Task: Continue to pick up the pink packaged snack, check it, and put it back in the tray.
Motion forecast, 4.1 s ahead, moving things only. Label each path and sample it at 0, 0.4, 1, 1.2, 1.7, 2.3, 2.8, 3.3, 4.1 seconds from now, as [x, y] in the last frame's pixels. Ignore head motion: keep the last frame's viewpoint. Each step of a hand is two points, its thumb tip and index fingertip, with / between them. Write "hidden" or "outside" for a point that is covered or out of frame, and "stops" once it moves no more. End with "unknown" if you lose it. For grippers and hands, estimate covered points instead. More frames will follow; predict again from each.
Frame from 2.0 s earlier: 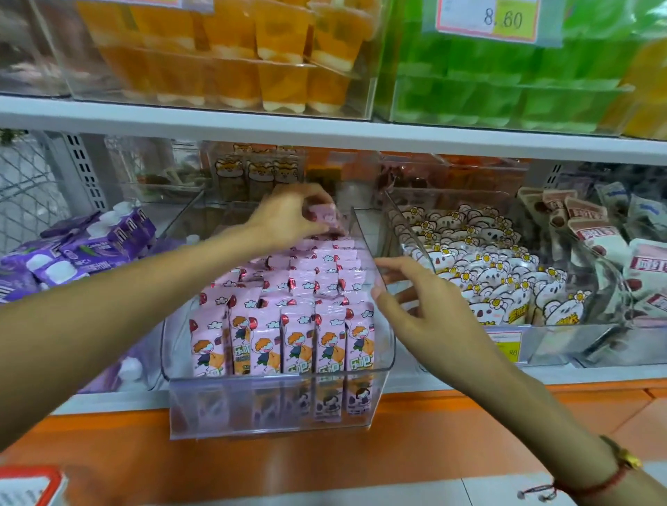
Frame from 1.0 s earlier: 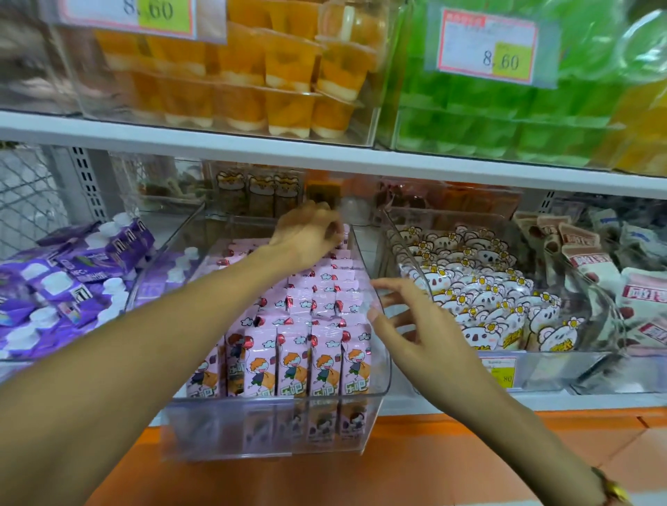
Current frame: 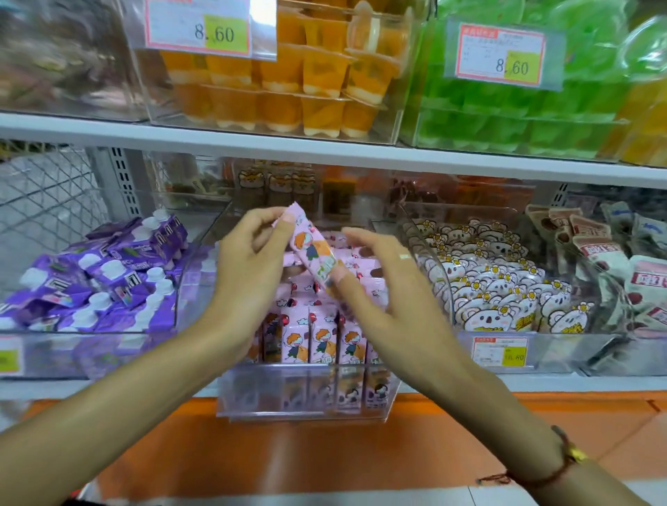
pink cartoon snack packet: [312, 248] [342, 273] [342, 256] [342, 254] [346, 287] [325, 250] [337, 261] [435, 228] [412, 220]
left hand: [290, 212]/[301, 210] [323, 276]/[327, 250] [340, 282]/[339, 243] [339, 278]/[340, 236] [334, 268]/[346, 283] [328, 270]/[329, 241] [335, 263]/[321, 223] [361, 236]/[361, 222] [392, 184]/[405, 199]
right hand: [336, 265]/[337, 231] [330, 261]/[340, 239] [343, 265]/[351, 237] [341, 262]/[350, 237] [353, 250]/[353, 262] [327, 300]/[329, 236] [338, 290]/[338, 250] [425, 236]/[432, 234] [407, 225]/[423, 211]

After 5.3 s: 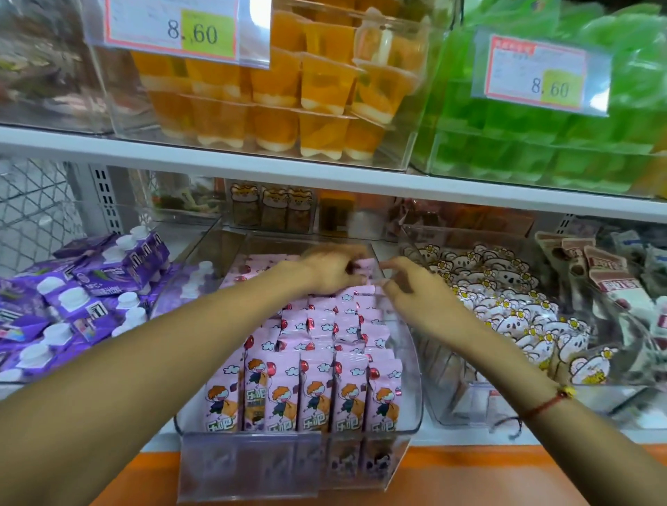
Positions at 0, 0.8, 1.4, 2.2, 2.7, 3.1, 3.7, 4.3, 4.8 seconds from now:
pink cartoon snack packet: hidden [352, 259] [358, 280] [336, 274] [332, 308] [334, 267] [333, 268] [340, 261] [367, 273]
left hand: [367, 280]/[359, 272] [345, 228]/[346, 230] [335, 314]/[331, 275] [327, 303]/[332, 260] [328, 286]/[337, 305] [324, 306]/[334, 257] [317, 287]/[298, 232] [334, 267]/[326, 232] [369, 277]/[363, 251]
right hand: [384, 279]/[373, 266] [402, 292]/[390, 288] [353, 282]/[347, 270] [333, 298]/[342, 266] [340, 284]/[336, 274] [336, 308]/[339, 243] [371, 279]/[381, 251] [399, 318]/[398, 296] [398, 324]/[388, 306]

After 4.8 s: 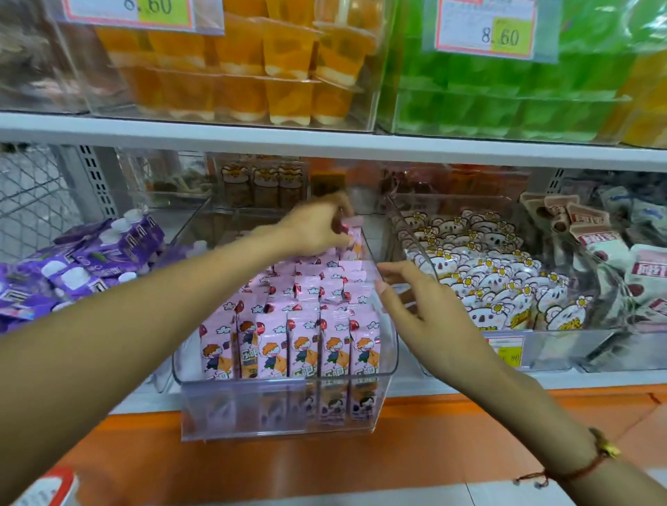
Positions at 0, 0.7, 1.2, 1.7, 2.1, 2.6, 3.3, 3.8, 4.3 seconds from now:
pink cartoon snack packet: hidden [354, 269] [342, 228] [327, 232] [319, 244] [316, 276] [316, 237] [302, 226] [337, 234]
left hand: [354, 243]/[348, 219] [357, 264]/[355, 264] [340, 197]/[344, 190] [328, 281]/[314, 232] [315, 271]/[324, 236] [323, 248]/[340, 274] [323, 274]/[316, 223] [301, 241]/[299, 224] [313, 251]/[309, 208]
right hand: [375, 280]/[369, 266] [376, 283]/[369, 265] [357, 248]/[366, 204] [317, 246]/[314, 231] [312, 262]/[297, 232] [322, 247]/[323, 229] [311, 278]/[323, 234] [318, 270]/[321, 218] [375, 224]/[367, 215]

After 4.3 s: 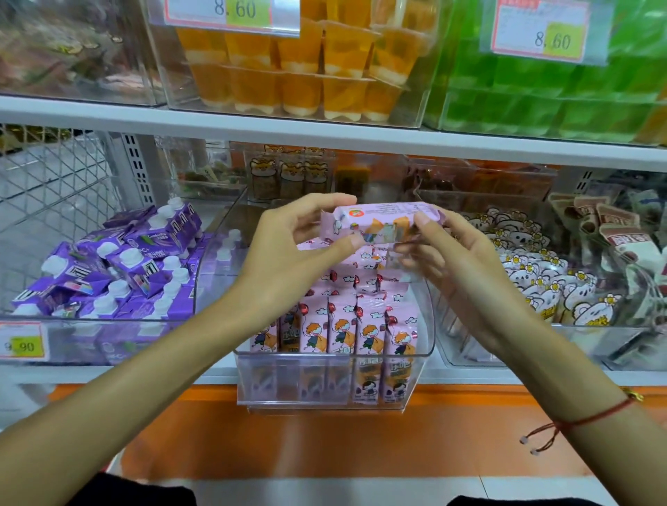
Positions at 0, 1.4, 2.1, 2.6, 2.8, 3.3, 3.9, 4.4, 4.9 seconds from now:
pink cartoon snack packet: hidden [392, 276] [379, 223] [368, 228] [370, 221] [370, 240] [370, 238] [356, 227] [382, 229]
left hand: [361, 238]/[359, 198] [398, 272]/[393, 271] [360, 191]/[364, 172] [368, 266]/[355, 226] [352, 254]/[358, 221] [380, 242]/[383, 239] [371, 255]/[378, 234] [353, 261]/[353, 215] [373, 251]/[369, 228]
right hand: [417, 216]/[407, 208] [414, 279]/[406, 255] [373, 234]/[374, 205] [368, 229]/[371, 215] [371, 234]/[357, 214] [386, 220]/[385, 206] [386, 226]/[388, 193] [376, 226]/[378, 200] [407, 227]/[412, 196]

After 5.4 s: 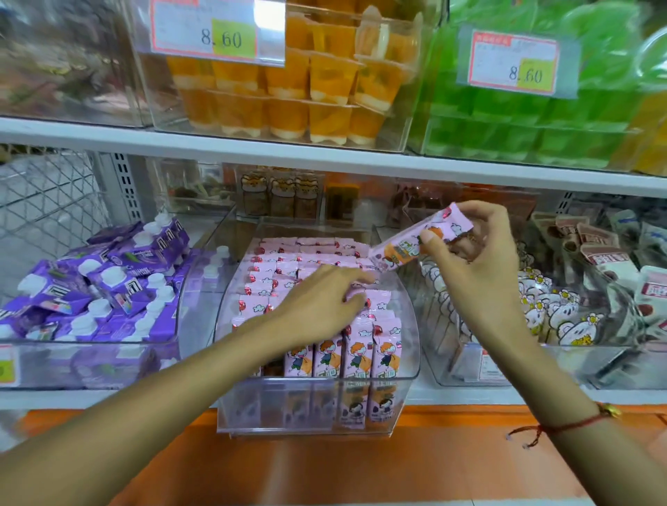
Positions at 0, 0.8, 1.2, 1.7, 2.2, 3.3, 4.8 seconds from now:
pink cartoon snack packet: hidden [378, 306] [382, 283] [361, 254] [359, 252] [364, 251] [382, 283]
left hand: [364, 291]/[376, 282] [377, 297]/[376, 302] [374, 265]/[379, 256] [347, 278]/[344, 254] [357, 285]/[350, 249] [352, 284]/[362, 253] [375, 331]/[377, 312]
right hand: [425, 231]/[451, 209] [393, 273]/[388, 265] [385, 276]/[388, 265] [388, 228]/[384, 226] [359, 253]/[361, 233] [363, 261]/[369, 221] [379, 279]/[373, 256]

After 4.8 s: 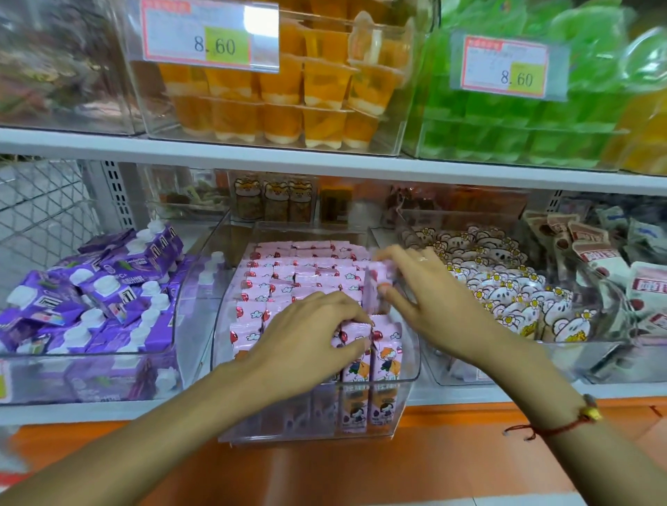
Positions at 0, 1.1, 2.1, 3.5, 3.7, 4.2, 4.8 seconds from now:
pink cartoon snack packet: hidden [377, 271] [372, 257] [380, 264] [398, 254] [432, 249] [383, 305]
left hand: [374, 334]/[375, 315] [372, 236]/[376, 234] [372, 287]/[376, 247] [385, 285]/[368, 240] [393, 278]/[382, 251] [391, 338]/[383, 302] [393, 354]/[385, 343]
right hand: [377, 282]/[369, 259] [363, 284]/[364, 245] [371, 254]/[376, 228] [390, 236]/[388, 248] [416, 233]/[423, 223] [437, 235]/[447, 225] [378, 300]/[378, 274]

